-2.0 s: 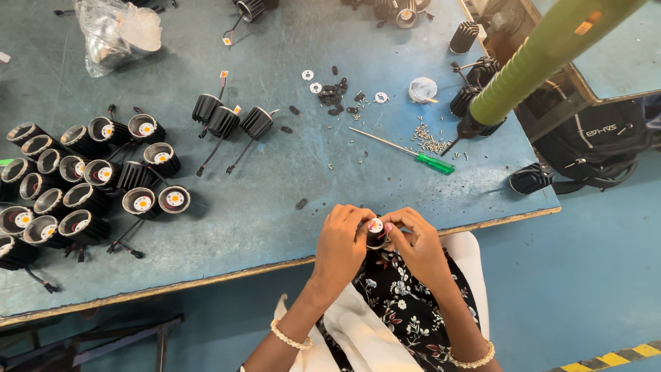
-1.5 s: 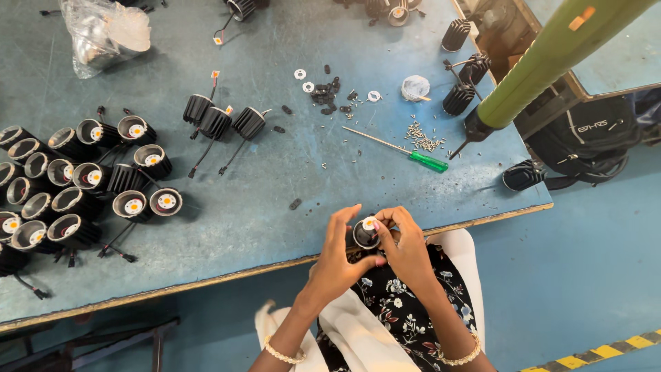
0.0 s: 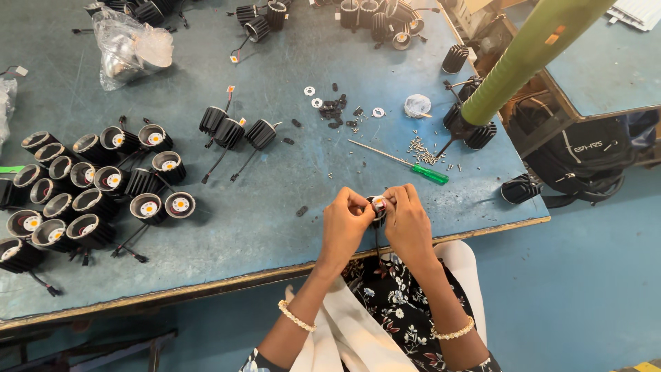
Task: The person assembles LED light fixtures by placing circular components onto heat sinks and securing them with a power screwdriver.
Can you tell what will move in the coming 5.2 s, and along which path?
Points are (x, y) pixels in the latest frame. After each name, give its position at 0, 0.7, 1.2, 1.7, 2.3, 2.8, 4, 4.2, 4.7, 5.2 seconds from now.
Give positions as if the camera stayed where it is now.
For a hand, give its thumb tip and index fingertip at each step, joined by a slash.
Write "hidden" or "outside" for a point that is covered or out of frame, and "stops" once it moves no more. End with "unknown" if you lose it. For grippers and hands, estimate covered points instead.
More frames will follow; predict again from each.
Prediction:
black finned heat sink: (377, 213) (375, 217) (375, 218) (371, 217) (371, 217) (369, 212) (366, 205) stops
left hand: (371, 205)/(366, 205) (368, 203)/(368, 203) (369, 206)/(369, 202) (367, 209)/(356, 191) (369, 209)/(369, 201) (363, 205)/(364, 200) (361, 202)/(362, 193) stops
right hand: (386, 201)/(388, 197) (382, 205)/(382, 201) (382, 207)/(382, 206) (388, 217)/(380, 209) (380, 208)/(376, 206) (362, 225)/(371, 195) (373, 201)/(370, 196) (384, 198)/(376, 190) (427, 124)/(427, 112) (433, 105)/(434, 106)

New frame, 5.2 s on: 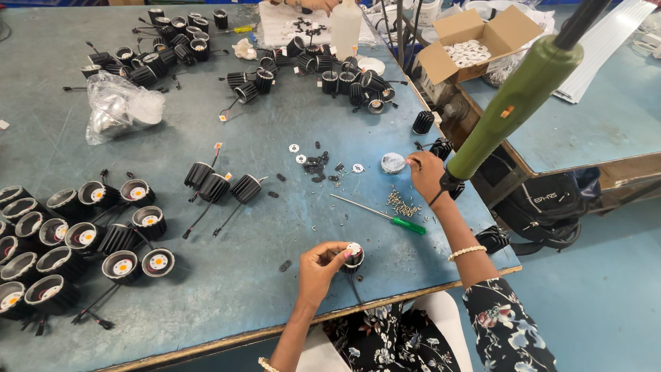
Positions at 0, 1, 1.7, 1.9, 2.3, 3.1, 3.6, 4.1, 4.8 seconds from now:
small paste applicator stick: (403, 164) (398, 171) (400, 164) (399, 164) (395, 163) (400, 155) (396, 162) (399, 162) (399, 189)
right hand: (408, 160)/(409, 160) (404, 167)/(399, 171) (406, 160)/(406, 161) (404, 160)/(405, 162) (398, 160)/(399, 163) (403, 151)/(402, 150) (403, 159)/(398, 159) (406, 157)/(402, 158) (419, 189)/(412, 191)

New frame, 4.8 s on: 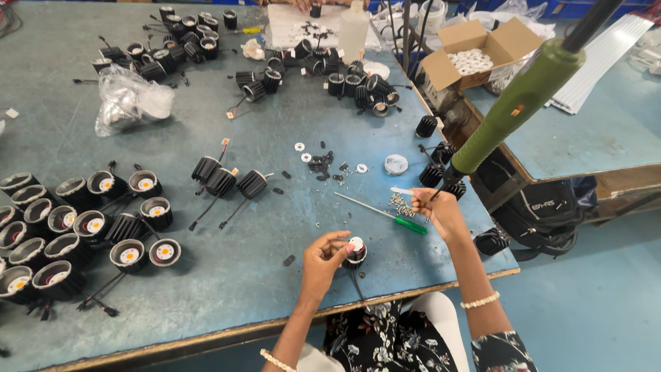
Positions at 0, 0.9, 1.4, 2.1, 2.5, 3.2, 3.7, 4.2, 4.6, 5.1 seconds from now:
small paste applicator stick: (403, 191) (372, 255) (367, 262) (368, 257) (371, 251) (369, 257) (374, 256) (369, 259) (372, 257) (372, 255)
left hand: (350, 247)/(348, 234) (354, 252)/(349, 235) (350, 252)/(346, 233) (350, 252)/(345, 235) (350, 253)/(341, 236) (350, 253)/(340, 237) (349, 252)/(339, 238) (349, 252)/(339, 238) (348, 253)/(332, 234) (348, 252)/(331, 235)
right hand: (421, 193)/(414, 194) (385, 267)/(382, 254) (378, 280)/(373, 267) (388, 277)/(376, 260) (389, 260)/(383, 249) (387, 270)/(382, 258) (394, 270)/(388, 258) (389, 278)/(378, 264) (391, 266)/(386, 257) (389, 264)/(384, 255)

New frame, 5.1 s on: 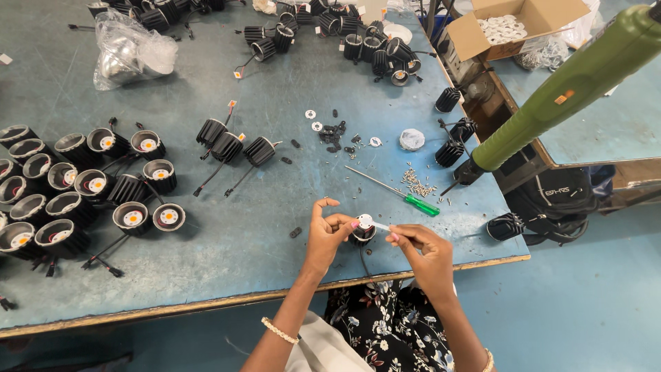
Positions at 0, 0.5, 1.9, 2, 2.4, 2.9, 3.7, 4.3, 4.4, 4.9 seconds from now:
small paste applicator stick: (381, 226) (385, 226) (423, 150) stops
left hand: (354, 223)/(338, 204) (355, 222)/(339, 205) (352, 224)/(342, 215) (352, 226)/(341, 215) (354, 231)/(345, 217) (355, 236)/(356, 227) (355, 233)/(354, 228) stops
right hand: (396, 237)/(392, 228) (403, 237)/(399, 228) (391, 226)/(394, 222) (379, 228)/(378, 217) (374, 228)/(372, 217) (372, 230)/(371, 220) (372, 234)/(372, 224) (369, 228)/(383, 211) stops

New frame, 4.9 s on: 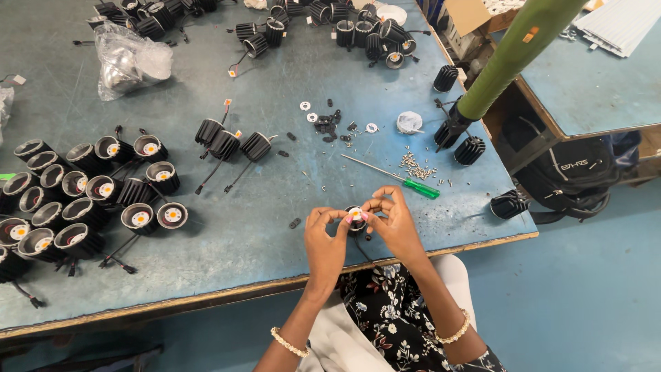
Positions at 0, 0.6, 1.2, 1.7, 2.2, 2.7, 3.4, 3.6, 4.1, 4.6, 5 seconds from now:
black finned heat sink: (355, 222) (355, 222) (355, 222) (355, 222) (355, 222) (357, 221) (363, 232) (363, 235) (356, 230) (361, 242) (368, 246)
white round LED holder: (356, 215) (356, 215) (358, 216) (355, 219) (356, 222) (357, 220) (361, 231) (361, 235) (354, 227) (360, 241) (363, 246)
left hand: (349, 219)/(346, 216) (351, 221)/(346, 217) (354, 226)/(348, 220) (347, 241)/(354, 215) (349, 235)/(353, 219) (363, 239)/(358, 220) (367, 255)/(356, 236) (371, 259)/(357, 240) (366, 251)/(353, 232) (364, 259)/(359, 242) (366, 267)/(361, 245)
right hand: (364, 214)/(375, 196) (362, 213)/(373, 193) (362, 215)/(372, 194) (360, 213)/(362, 201) (361, 214)/(364, 214) (370, 212)/(381, 214) (371, 255)/(378, 258) (375, 260)/(370, 247) (371, 257)/(373, 260) (373, 262)/(370, 229) (369, 261)/(364, 231)

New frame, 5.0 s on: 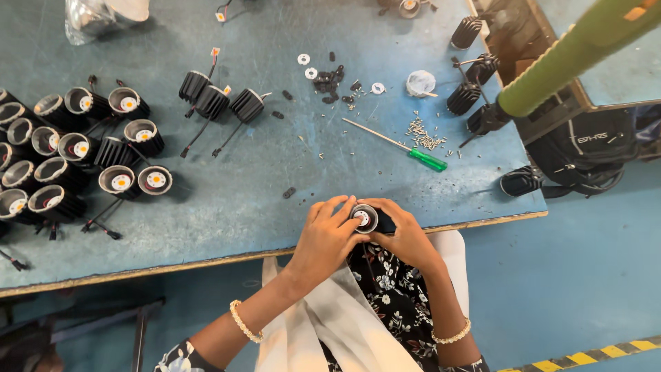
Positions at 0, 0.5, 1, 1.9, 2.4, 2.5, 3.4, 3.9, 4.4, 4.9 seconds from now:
green power screwdriver: (573, 57) (573, 57) (573, 57) (573, 57) (573, 57) (573, 57) (573, 57) (573, 57) (538, 61) (507, 82)
small metal screw: hidden hidden hidden hidden hidden hidden (360, 118) (431, 145) (457, 152) (446, 157)
left hand: (364, 240)/(360, 218) (363, 240)/(361, 215) (347, 236)/(352, 213) (345, 239)/(351, 217) (345, 237)/(352, 217) (345, 236)/(353, 216) (366, 240)/(361, 220) stops
right hand: (368, 234)/(364, 202) (367, 236)/(361, 203) (362, 236)/(359, 204) (364, 238)/(360, 207) (363, 237)/(361, 206) (363, 237)/(360, 205) (359, 119)/(362, 116) (431, 141)/(433, 140) (456, 153)/(463, 151) (446, 156)/(453, 154)

